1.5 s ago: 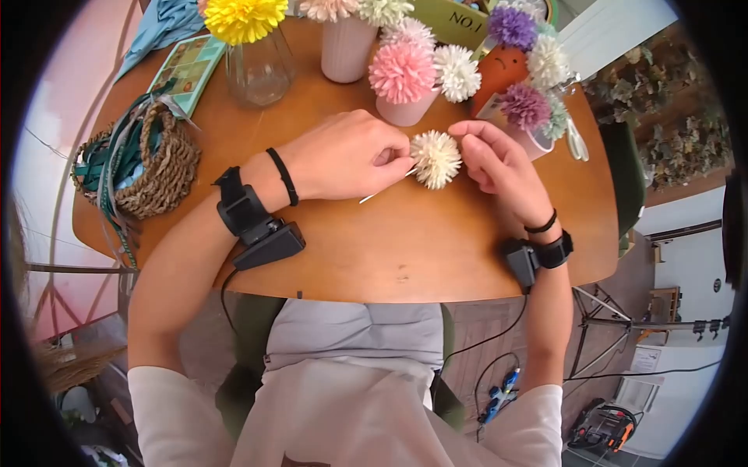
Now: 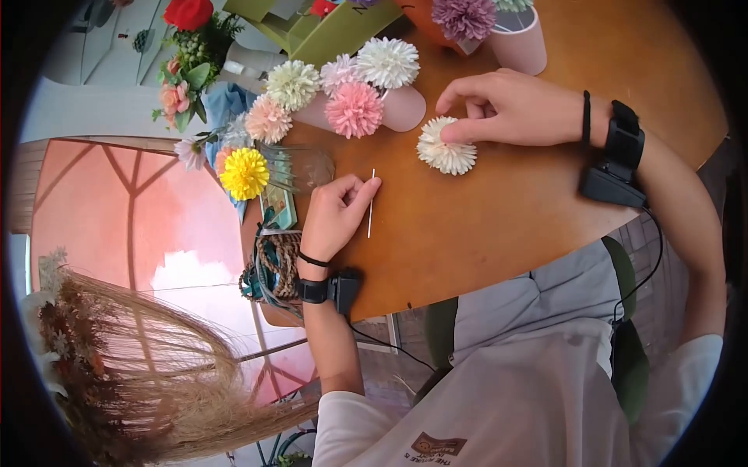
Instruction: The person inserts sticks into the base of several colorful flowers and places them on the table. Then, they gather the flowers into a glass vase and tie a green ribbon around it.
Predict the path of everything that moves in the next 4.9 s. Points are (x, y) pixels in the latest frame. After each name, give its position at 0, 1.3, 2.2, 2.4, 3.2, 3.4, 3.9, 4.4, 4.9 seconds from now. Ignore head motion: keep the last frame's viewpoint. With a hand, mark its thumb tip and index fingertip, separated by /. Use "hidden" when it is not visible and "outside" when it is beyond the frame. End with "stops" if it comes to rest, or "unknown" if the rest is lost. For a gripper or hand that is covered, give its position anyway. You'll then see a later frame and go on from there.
mauve pompom flower: (463, 15) (448, 23) (331, 112) (339, 143) (453, 120) stops
sage green pompom flower: (512, 5) (512, 5) (512, 5) (512, 5) (512, 5) (512, 5) (512, 5) outside (365, 45)
thin white stick: (370, 204) (342, 232) (342, 232) (342, 232) (342, 232) (342, 232) (342, 232) (342, 232) hidden
thin white stick: hidden hidden (336, 199) (341, 218) (360, 217) (360, 218) (360, 218) (360, 218) hidden
left hand: (372, 183)/(359, 203) (343, 181)/(351, 205) (351, 193)/(361, 169) (351, 193)/(366, 189) (359, 199)/(346, 217) (360, 195)/(346, 213) (351, 185)/(341, 206) (344, 182)/(338, 201) (357, 195)/(365, 181)
right hand: (453, 136)/(453, 114) (433, 12)/outside (329, 128)/(337, 117) (329, 158)/(340, 147) (469, 124)/(479, 109) (471, 80)/(485, 65) outside outside (345, 16)/(363, 3)

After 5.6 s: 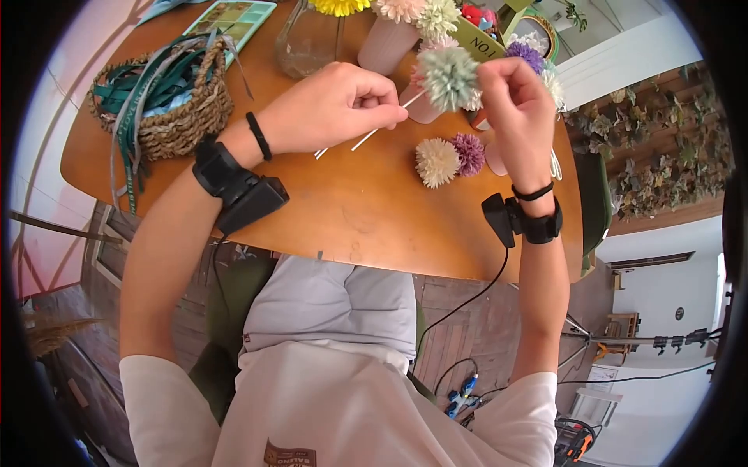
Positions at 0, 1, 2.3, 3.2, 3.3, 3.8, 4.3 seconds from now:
sage green pompom flower: (448, 77) (405, 120) stops
white pompom flower: (483, 86) (483, 86) (450, 73) (490, 189) (477, 190) stops
pink pompom flower: (437, 77) (437, 77) (437, 77) (437, 77) (437, 77) (437, 77) (454, 66)
thin white stick: (387, 121) (342, 135) (341, 136) (341, 136) (341, 136) hidden hidden
thin white stick: hidden hidden (416, 87) (351, 105) (349, 107) hidden hidden
left hand: (399, 117)/(381, 122) (352, 113)/(313, 115) (393, 91)/(404, 70) (342, 110)/(316, 112) (342, 111)/(315, 114) (359, 104)/(319, 112) (376, 86)/(365, 80)
right hand: (480, 70)/(477, 77) (477, 116)/(480, 114) (481, 78)/(488, 71) (512, 182)/(517, 181) (501, 187)/(506, 185) (481, 101)/(486, 94) (479, 66)/(482, 63)

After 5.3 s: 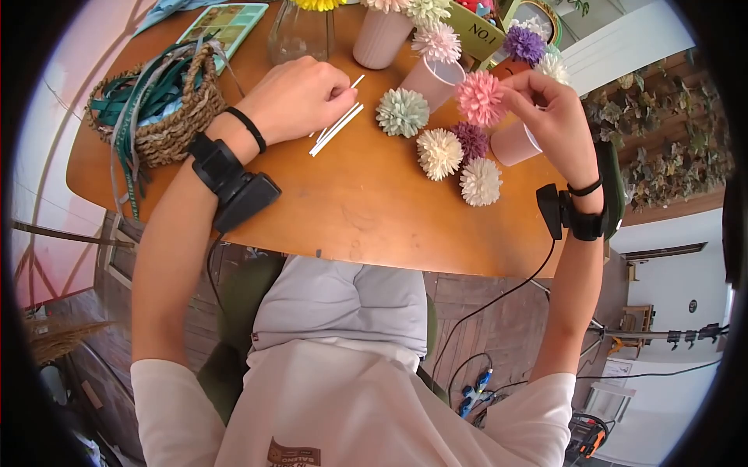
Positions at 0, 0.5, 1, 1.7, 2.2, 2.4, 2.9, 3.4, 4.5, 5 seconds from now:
pink pompom flower: (480, 98) (473, 115) stops
pale pink pompom flower: (436, 42) (436, 42) (436, 43) (472, 23) (472, 26) (504, 84) (498, 164) stops
ivory pompom flower: (553, 70) (553, 70) (553, 70) (553, 70) (553, 70) (553, 70) (553, 70) (554, 76) (452, 70) (446, 75)
thin white stick: hidden hidden hidden hidden (377, 77) (351, 85) hidden hidden hidden hidden
left hand: (349, 90)/(319, 99) (345, 106)/(307, 111) (360, 98)/(320, 107) (381, 80)/(384, 69) (379, 89)/(353, 99) (351, 92)/(319, 100) (344, 101)/(305, 110) (351, 98)/(315, 111) (387, 88)/(397, 76) (387, 102)/(369, 100)
right hand: (505, 91)/(505, 93) (498, 107)/(499, 106) (455, 30)/(465, 26) (497, 13)/(502, 23) (510, 14)/(505, 22) (526, 82)/(529, 82) (510, 162)/(515, 156) (566, 82)/(573, 79) (487, 75)/(487, 78) (484, 83)/(486, 84)

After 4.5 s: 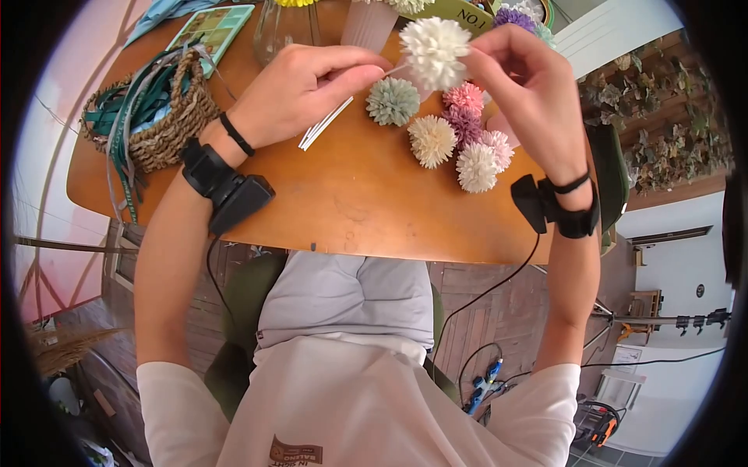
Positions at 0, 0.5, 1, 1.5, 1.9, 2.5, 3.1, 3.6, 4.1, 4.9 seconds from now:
ivory pompom flower: (435, 54) (431, 60) (473, 101) (438, 102) stops
violet pompom flower: (514, 20) (514, 20) (514, 20) (514, 20) (513, 27) outside (394, 15) (515, 88) (490, 122) (490, 122)
mint pompom flower: hidden (538, 41) (538, 41) (538, 41) (538, 41) (538, 41) (538, 41) (538, 41) (538, 41) (567, 22)
thin white stick: (390, 71) (381, 79) (343, 78) hidden hidden hidden hidden hidden hidden hidden
thin white stick: hidden hidden hidden hidden hidden hidden (363, 57) (342, 84) hidden hidden
left hand: (371, 77)/(381, 64) (371, 91)/(354, 90) (340, 84)/(317, 88) (344, 80)/(309, 89) (342, 77)/(308, 86) (352, 63)/(332, 68) (362, 70)/(353, 79) (337, 91)/(308, 99) (349, 89)/(305, 100) (352, 79)/(319, 86)
right hand: (471, 55)/(471, 59) (469, 64)/(472, 65) (501, 94)/(503, 93) (523, 78)/(525, 76) (524, 20)/(531, 19) outside outside/(430, 2) (533, 81)/(535, 80) (559, 65)/(561, 63) (584, 23)/(590, 20)

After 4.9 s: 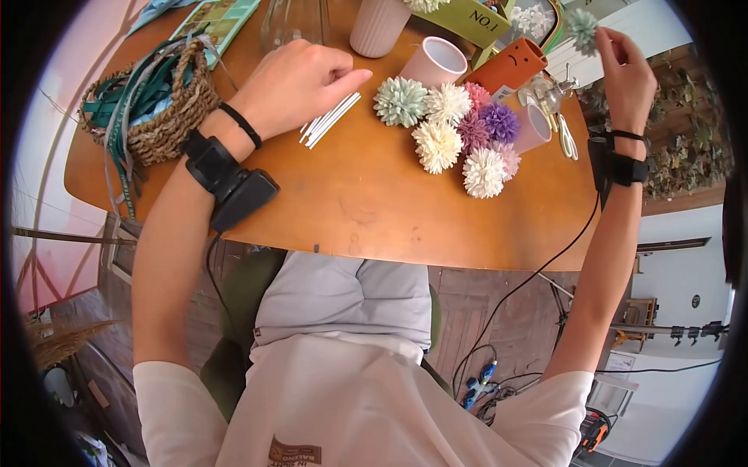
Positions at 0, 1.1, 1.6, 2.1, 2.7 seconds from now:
mint pompom flower: (583, 32) (519, 94) (489, 148) stops
thin white stick: hidden (370, 78) (382, 136) (382, 136) (366, 124)
left hand: (362, 77)/(328, 82) (362, 89)/(327, 96) (369, 93)/(327, 94) (381, 107)/(383, 104) (373, 108)/(359, 111)
right hand: (599, 33)/(605, 31) (559, 99)/(551, 99) (549, 131)/(541, 129) (545, 92)/(534, 90) (505, 59)/(499, 61)

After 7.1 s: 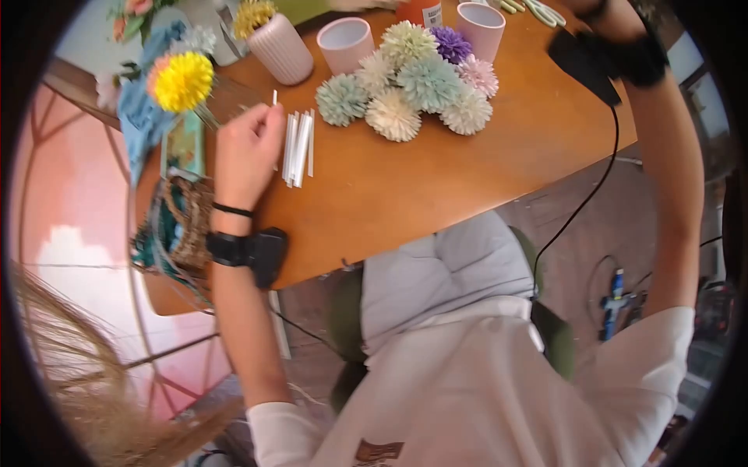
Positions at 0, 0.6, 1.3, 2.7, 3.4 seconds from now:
peach pompom flower: hidden (397, 134) (346, 147) stops
mustard pompom flower: (254, 18) (254, 18) (254, 18) (230, 72) (359, 103)
left hand: (277, 109)/(264, 132) (291, 126)/(267, 150) (278, 118)/(270, 138) (250, 100)/(253, 94) (283, 116)/(269, 142)
right hand: outside (403, 120)/(407, 111) (240, 1)/outside (204, 48)/(232, 39) (387, 9)/(395, 12)

